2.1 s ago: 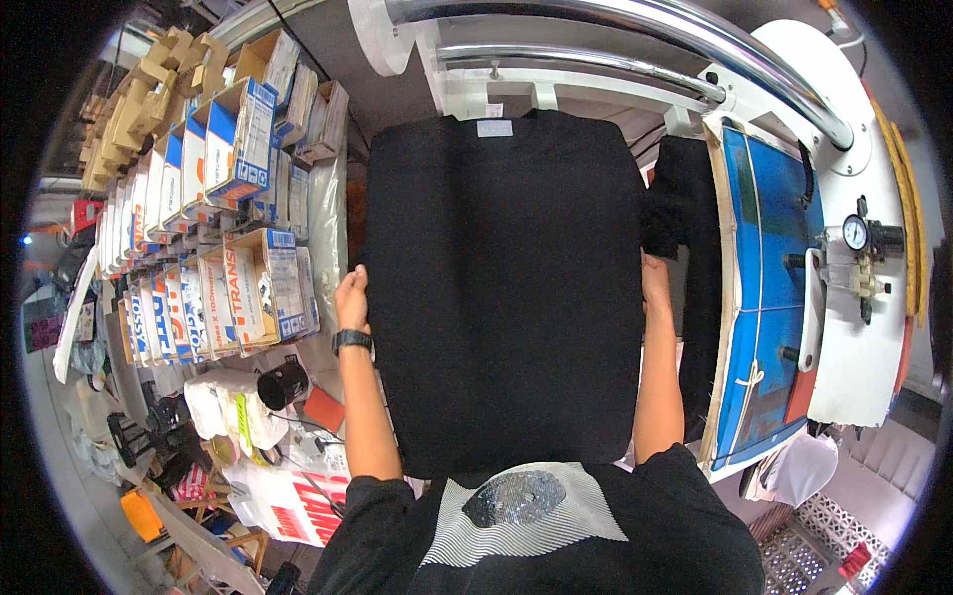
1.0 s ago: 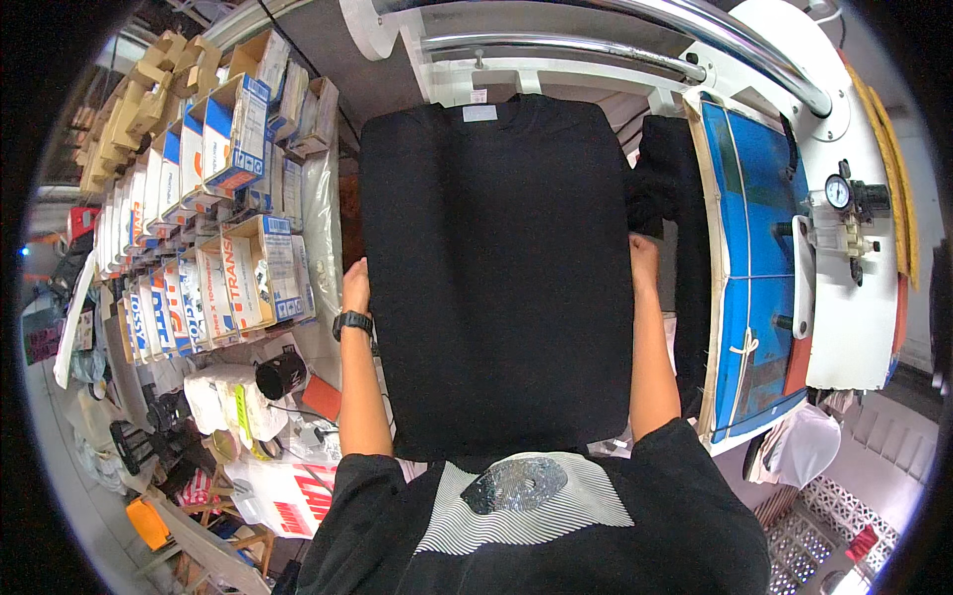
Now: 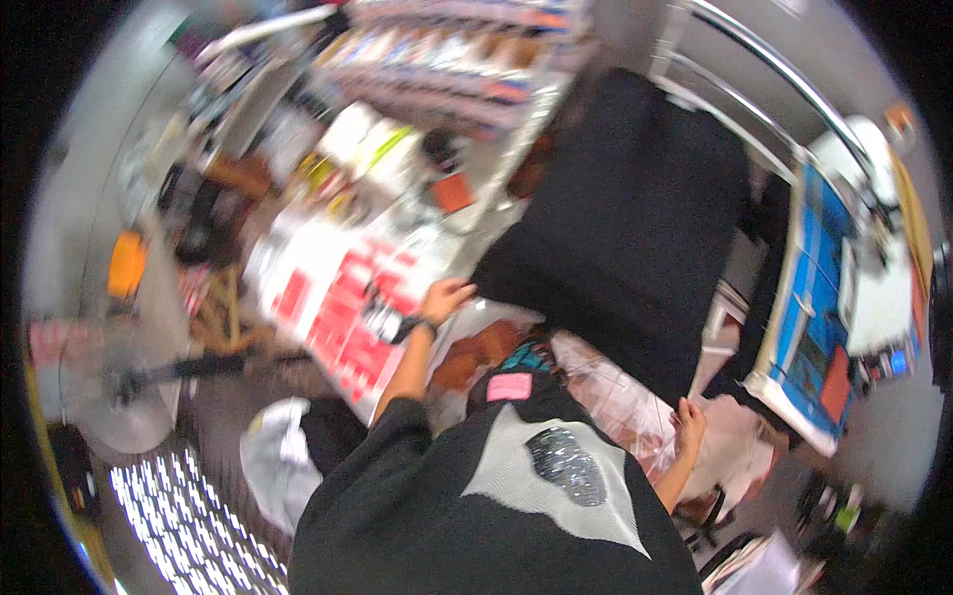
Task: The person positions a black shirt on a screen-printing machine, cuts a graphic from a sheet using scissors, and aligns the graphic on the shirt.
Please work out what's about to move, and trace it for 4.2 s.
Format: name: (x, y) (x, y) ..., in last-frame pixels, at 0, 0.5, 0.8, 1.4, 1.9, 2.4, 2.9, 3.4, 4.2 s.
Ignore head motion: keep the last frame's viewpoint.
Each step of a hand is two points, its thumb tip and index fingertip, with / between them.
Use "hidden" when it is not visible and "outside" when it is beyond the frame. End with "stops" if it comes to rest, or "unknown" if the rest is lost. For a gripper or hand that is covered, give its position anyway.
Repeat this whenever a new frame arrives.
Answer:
black-handled scissors: (378, 305) (380, 298) (397, 304) (410, 303) (523, 317) (632, 374) (645, 385) (624, 394) (664, 344)
large printed transfer sheet: (345, 309) (345, 309) (345, 309) (369, 321) (331, 292) (702, 68) (706, 223) (655, 182) (662, 168)
left hand: (473, 289)/(471, 289) (407, 315)/(384, 309) (411, 329)/(406, 325) (318, 335)/(308, 339) (268, 281)/(250, 283) (624, 194)/(649, 197) (638, 221)/(637, 189) (599, 151)/(578, 145) (636, 216)/(649, 174)
right hand: (681, 403)/(678, 405) (534, 361)/(539, 359) (417, 313)/(430, 291) (413, 318)/(427, 305) (526, 344)/(529, 328) (619, 393)/(623, 377) (629, 403)/(641, 391) (602, 413)/(617, 403) (640, 370)/(654, 352)

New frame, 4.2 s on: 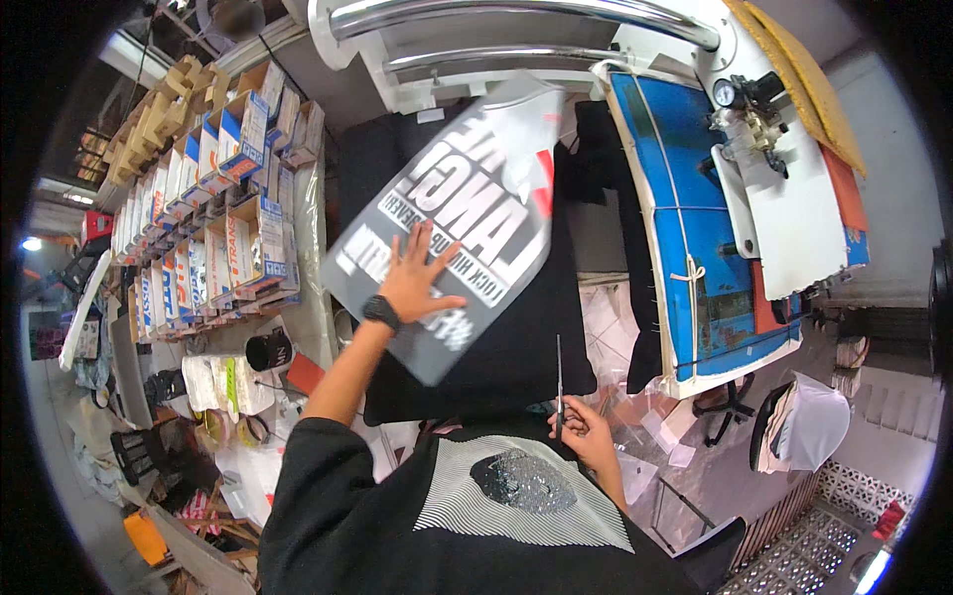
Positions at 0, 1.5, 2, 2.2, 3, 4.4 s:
black-handled scissors: (560, 394) (459, 409) (457, 408) (455, 405) (450, 399) (433, 354)
large printed transfer sheet: (454, 223) (479, 273) (474, 278) (476, 278) hidden (465, 280)
left hand: (461, 291)/(446, 234) (408, 347)/(396, 317) stops
right hand: (552, 429)/(557, 400) (449, 422)/(453, 415) (446, 424)/(451, 418) (445, 423)/(450, 418) (443, 415)/(449, 381) (420, 361)/(427, 329)

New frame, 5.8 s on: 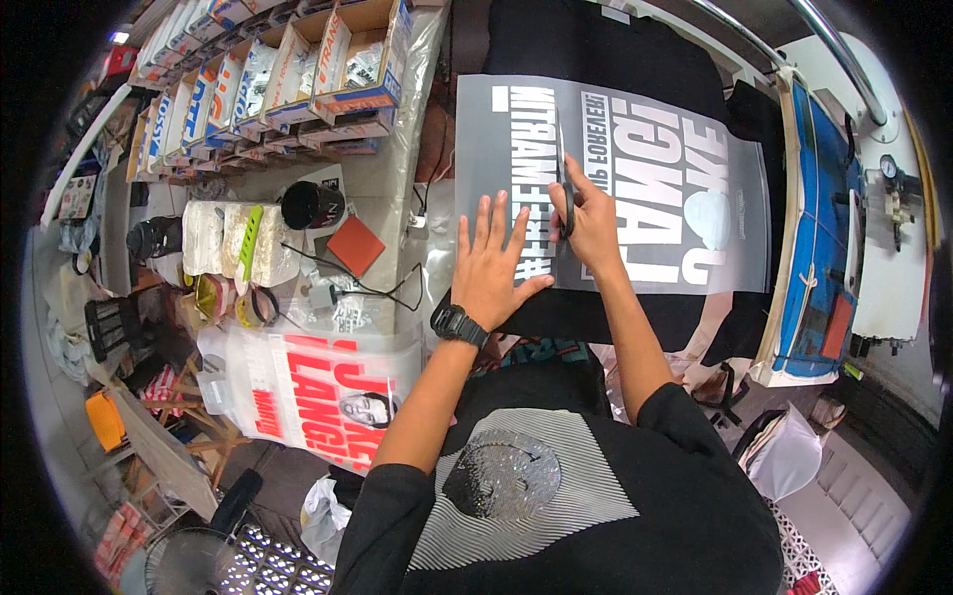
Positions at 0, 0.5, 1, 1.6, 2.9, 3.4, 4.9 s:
black-handled scissors: (564, 178) (606, 206) (628, 237) (555, 341) (560, 317) (546, 235) (579, 279)
large printed transfer sheet: hidden (659, 187) (311, 399) stops
#FREEMARTIN transfer strip: hidden (506, 179) (491, 203) (506, 241) hidden (497, 243) (560, 212)
narrow film offcut: hidden hidden hidden hidden hidden (578, 225) (610, 276)
right hand: (548, 184)/(560, 158) (609, 217)/(621, 177) (597, 265)/(615, 236) (535, 362)/(540, 347) (538, 331)/(561, 288) (568, 255)/(584, 207) (593, 301)/(595, 264)

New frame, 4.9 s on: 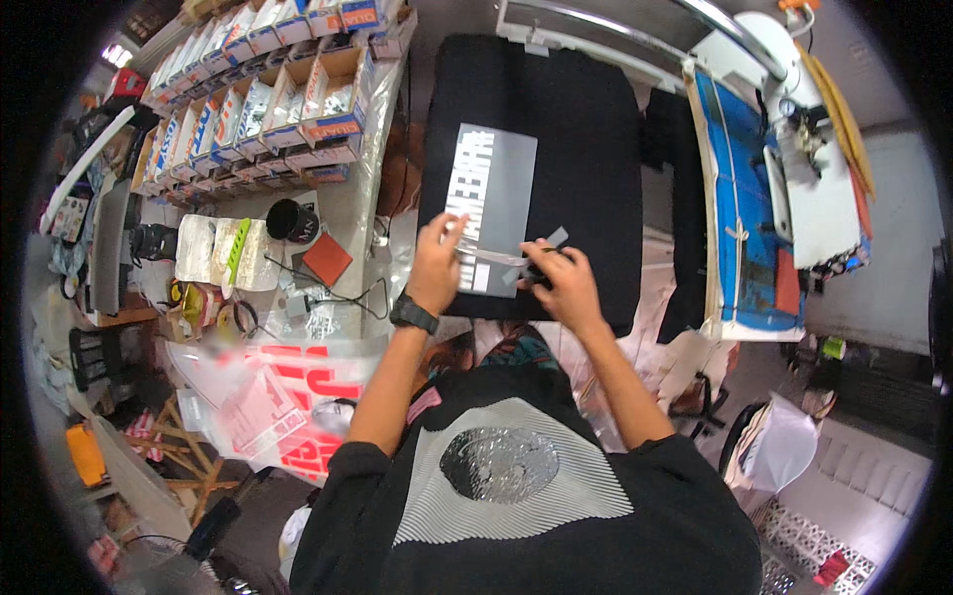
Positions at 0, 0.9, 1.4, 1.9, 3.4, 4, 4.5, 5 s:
black-handled scissors: (514, 262) (521, 332) (520, 332) (521, 333) (518, 277) (513, 203) (560, 250) (534, 319)
#FREEMARTIN transfer strip: (491, 208) (498, 204) (501, 204) (500, 204) hidden (497, 197) (467, 197) (468, 222)
narrow film offcut: (539, 253) (631, 276) stops
left hand: (455, 252)/(466, 227) (495, 264)/(490, 229) (499, 268)/(491, 231) (504, 270)/(490, 231) unknown
right hand: (530, 282)/(525, 245) (509, 354)/(509, 340) (504, 348)/(508, 338) (505, 349)/(509, 341) (501, 287)/(517, 256) (494, 204)/(509, 188) (568, 280)/(578, 239) (517, 338)/(517, 330)

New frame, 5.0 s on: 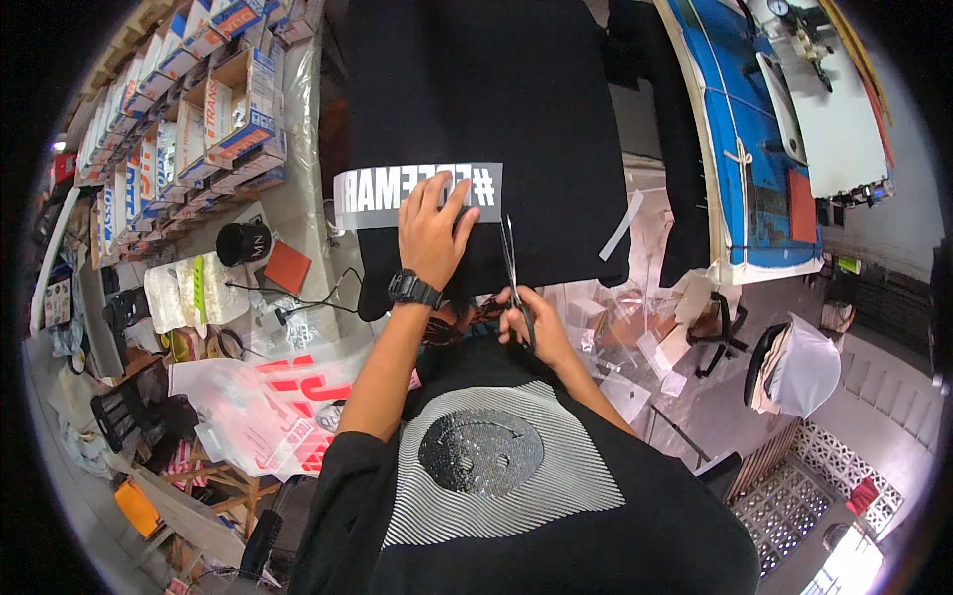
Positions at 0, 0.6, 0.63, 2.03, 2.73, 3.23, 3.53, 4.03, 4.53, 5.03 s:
black-handled scissors: (515, 286) (511, 288) (510, 288) (515, 223) (611, 245) (653, 244) (585, 250) (526, 292) (515, 283) (514, 288)
#FREEMARTIN transfer strip: (417, 195) (419, 215) (418, 216) (419, 212) (536, 208) (475, 201) (470, 151) stops
left hand: (470, 213)/(465, 189) (484, 228)/(475, 201) (484, 228)/(475, 201) (441, 225)/(437, 196) (531, 275)/(535, 237) (429, 173)/(428, 158) (444, 156)/(431, 136) (473, 218)/(466, 176) unknown
right hand: (498, 312)/(499, 300) (490, 305)/(498, 294) (491, 305)/(498, 294) (533, 246)/(539, 202) (588, 260)/(607, 240) (648, 270)/(659, 242) (560, 273)/(571, 254) (512, 317)/(512, 307) (499, 305)/(503, 294) (498, 309)/(504, 296)

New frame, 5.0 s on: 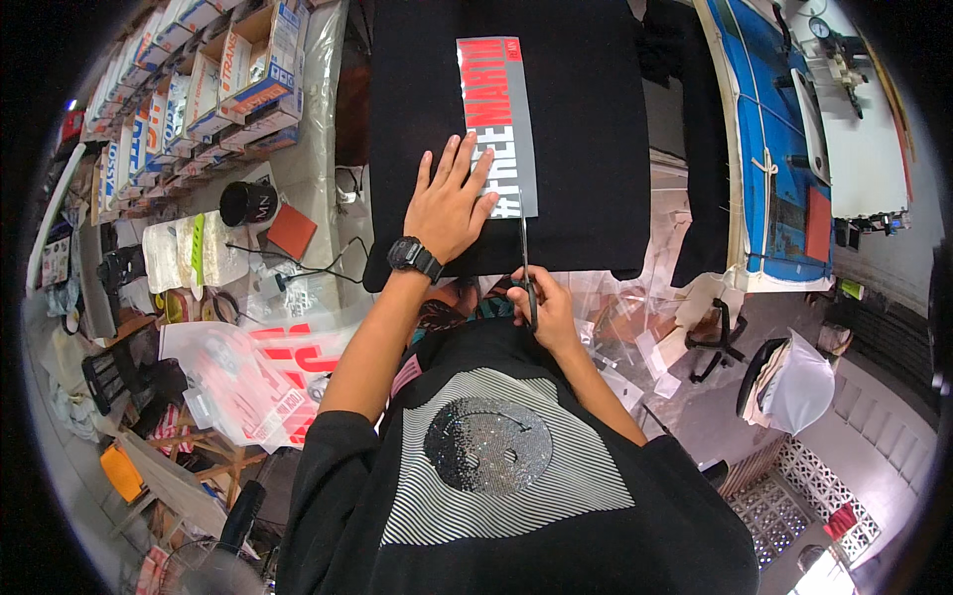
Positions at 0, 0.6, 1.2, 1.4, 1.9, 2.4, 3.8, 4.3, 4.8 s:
black-handled scissors: (526, 271) (527, 270) (527, 247) (527, 233) (527, 204) (525, 175) (518, 120) (556, 190) (612, 259)
#FREEMARTIN transfer strip: (496, 126) (498, 124) (497, 125) (496, 125) (498, 127) (497, 126) (495, 125) (495, 151) (495, 104)
left hand: (492, 194)/(492, 150) (509, 213)/(489, 150) (510, 214)/(490, 149) (508, 214)/(489, 148) (509, 215)/(489, 150) (506, 215)/(490, 150) (511, 215)/(490, 153) (504, 207)/(490, 157) (527, 93)/(565, 36)
right hand: (507, 290)/(514, 278) (504, 295)/(529, 245) (503, 264)/(528, 219) (503, 246)/(525, 206) (504, 216)/(522, 181) (499, 184)/(519, 155) (494, 122)/(510, 100) (542, 210)/(553, 168) (600, 290)/(588, 255)

